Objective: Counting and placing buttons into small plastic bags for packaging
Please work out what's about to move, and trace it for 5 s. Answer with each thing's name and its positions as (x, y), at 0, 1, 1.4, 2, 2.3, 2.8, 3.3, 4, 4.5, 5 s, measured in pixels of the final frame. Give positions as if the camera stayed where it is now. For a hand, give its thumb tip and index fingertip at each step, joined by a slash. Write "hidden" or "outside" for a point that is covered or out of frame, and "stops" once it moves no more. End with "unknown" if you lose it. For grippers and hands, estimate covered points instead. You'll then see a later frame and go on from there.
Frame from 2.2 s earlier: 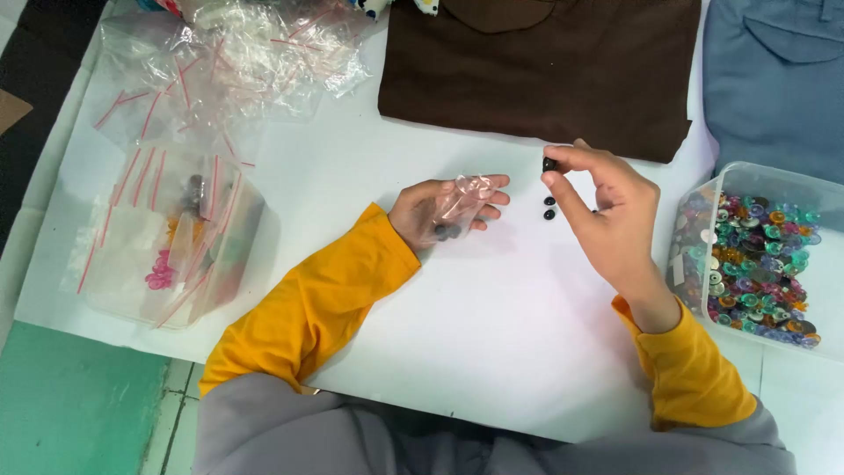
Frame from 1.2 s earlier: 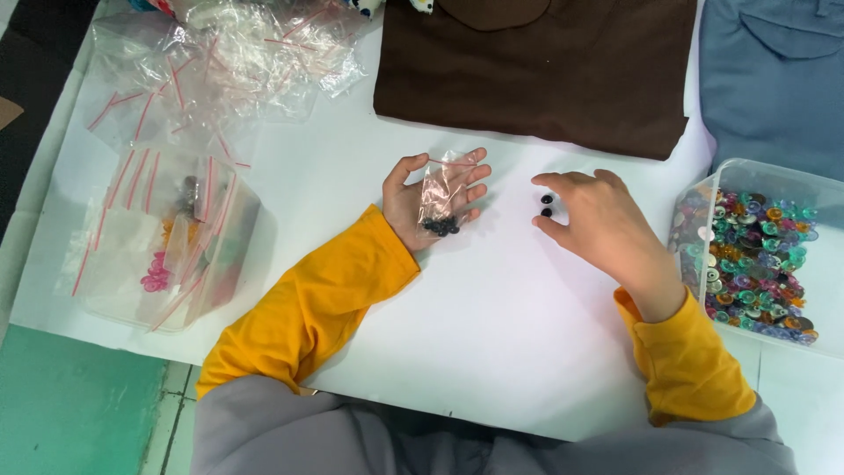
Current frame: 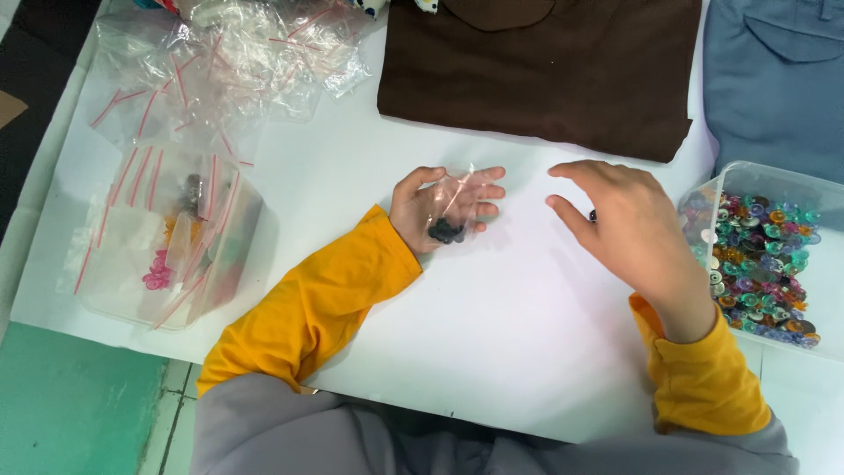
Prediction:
small clear zip bag of black buttons: (454, 206) (468, 229) (448, 202) (509, 168) (501, 168) (499, 184) (506, 178) (511, 172) (507, 179) (491, 172)
black button: (593, 215) (486, 216) hidden hidden hidden hidden hidden hidden hidden hidden
left hand: (445, 171)/(501, 175) (462, 213)/(512, 212) (433, 167)/(475, 154) (488, 200)/(494, 180) (486, 192)/(491, 183) (498, 226)/(490, 203) (498, 216)/(499, 185) (490, 204)/(490, 176) (484, 198)/(486, 182) (477, 197)/(478, 187)
right hand: (552, 200)/(555, 172) (502, 210)/(494, 185) (467, 222)/(480, 178) (510, 186)/(516, 176) (506, 199)/(510, 179) (510, 205)/(511, 190) (511, 198)/(511, 185) (504, 205)/(511, 185) stops

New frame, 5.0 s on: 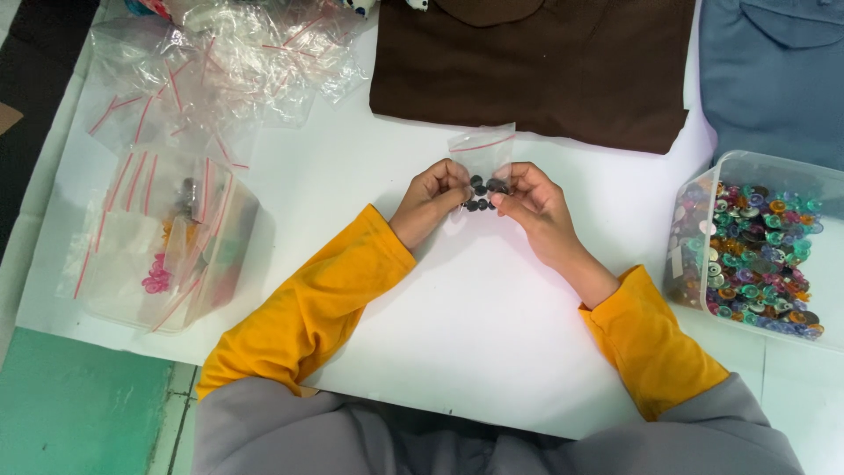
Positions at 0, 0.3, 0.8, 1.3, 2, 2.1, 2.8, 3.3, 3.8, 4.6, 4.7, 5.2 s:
small clear zip bag of black buttons: (483, 168) (498, 171) (487, 174) (490, 173) (495, 177) (497, 172) (480, 167) (477, 175) (475, 171) (477, 182) (481, 183) (506, 169)
left hand: (470, 194)/(471, 184) (477, 195)/(481, 185) (482, 191)/(485, 188) (484, 184)/(485, 190) (486, 205)/(480, 189) (487, 208)/(485, 183) (484, 194)/(487, 178) (485, 197)/(486, 182) (484, 196)/(487, 184) (488, 218)/(483, 189) (489, 215)/(485, 188) (489, 200)/(489, 187)
right hand: (494, 197)/(497, 180) (500, 187)/(496, 178) (500, 186)/(495, 189) (506, 184)/(500, 178) (504, 184)/(508, 170) (505, 185)/(509, 170) (493, 207)/(496, 177) (486, 210)/(489, 181) (489, 205)/(489, 183) (484, 201)/(487, 191) (491, 198)/(491, 192) (504, 185)/(505, 173)

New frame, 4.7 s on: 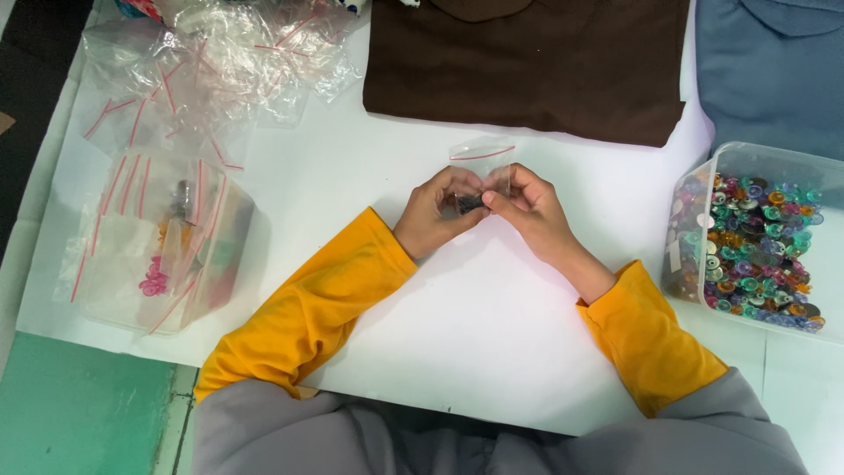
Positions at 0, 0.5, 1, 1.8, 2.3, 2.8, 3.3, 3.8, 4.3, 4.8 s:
small clear zip bag of black buttons: (476, 179) (501, 165) (494, 169) (506, 166) (505, 167) (494, 164) (484, 192) (483, 198) (484, 203) (482, 215)
left hand: (485, 211)/(480, 184) (485, 197)/(485, 184) (479, 190)/(478, 185) (475, 193)/(479, 173) (480, 197)/(482, 179) (471, 186)/(472, 185) (460, 169)/(466, 171) (463, 171)/(463, 172) (463, 175)/(459, 179) (477, 187)/(473, 185)
right hand: (486, 195)/(486, 188) (499, 181)/(500, 169) (496, 184)/(498, 169) (489, 188)/(492, 175) (489, 189)/(489, 180) (506, 178)/(503, 171) (499, 183)/(499, 181) (508, 169)/(510, 170) (509, 170)/(509, 173) (492, 182)/(494, 184)

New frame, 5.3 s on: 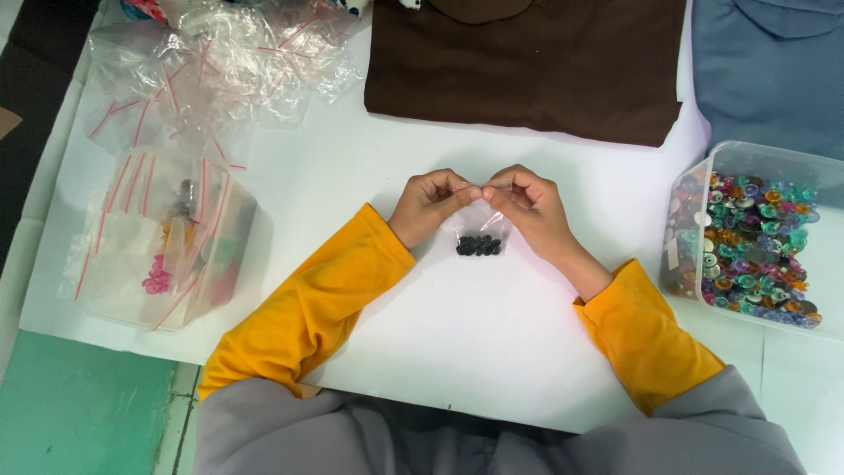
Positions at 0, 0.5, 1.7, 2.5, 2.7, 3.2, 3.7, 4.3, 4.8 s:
small clear zip bag of black buttons: (480, 223) (474, 210) (416, 228) (145, 218) (171, 206) (193, 209) (203, 205) stops
left hand: (479, 193)/(475, 195) (470, 179)/(465, 186) (389, 234)/(383, 238) (91, 298)/(11, 265) (155, 279)/(118, 256) (171, 261)/(162, 259) (141, 261)/(148, 253) (124, 279)/(127, 262) (336, 239)/(321, 211)
right hand: (484, 193)/(484, 190) (495, 181)/(492, 184) (401, 252)/(389, 232) (102, 216)/(84, 211) (134, 199)/(123, 188) (163, 209)/(154, 190) (208, 172)/(194, 176) (232, 182)/(174, 186) (343, 228)/(336, 201)

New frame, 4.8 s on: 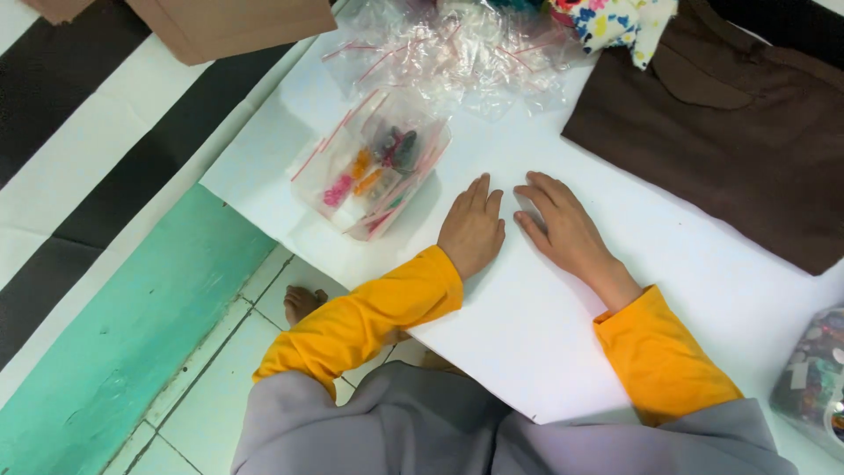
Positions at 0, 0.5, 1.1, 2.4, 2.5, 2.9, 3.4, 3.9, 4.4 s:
left hand: (500, 221)/(497, 192) (628, 258)/(635, 219) (759, 352)/(815, 312) outside outside outside outside outside outside
right hand: (518, 214)/(519, 189) (639, 251)/(652, 226) (796, 377)/(810, 344) outside outside outside outside outside outside

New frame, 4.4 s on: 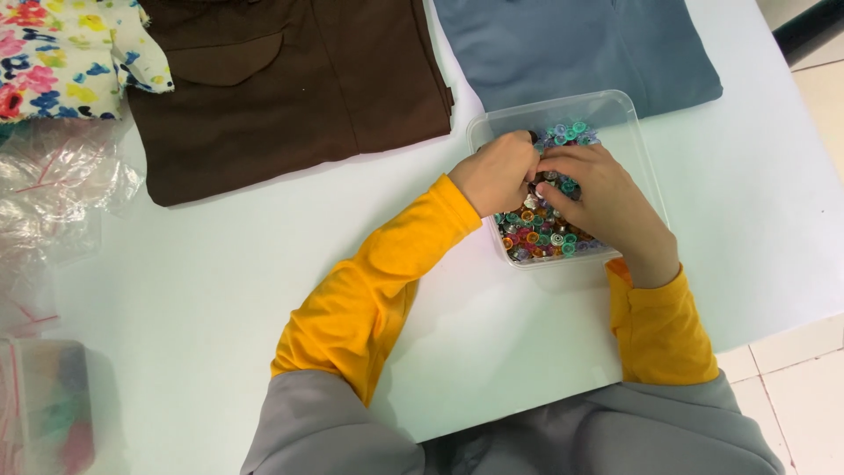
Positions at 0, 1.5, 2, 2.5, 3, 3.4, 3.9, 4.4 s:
round brown button: hidden (361, 226) (360, 221) (357, 212) (353, 210) stops
round brown button: hidden (383, 230) (373, 213) (381, 200) stops
left hand: (521, 180)/(521, 185) (355, 228)/(358, 222) (357, 227)/(356, 215) (354, 224)/(353, 211) (351, 220)/(349, 206) (351, 224)/(339, 200) (512, 194)/(516, 160) (511, 159)/(512, 163)
right hand: (539, 187)/(535, 171) (375, 232)/(373, 229) (367, 241)/(361, 226) (375, 231)/(368, 209) (376, 231)/(369, 204) (372, 245)/(361, 217) (556, 158)/(514, 153) (540, 170)/(529, 159)

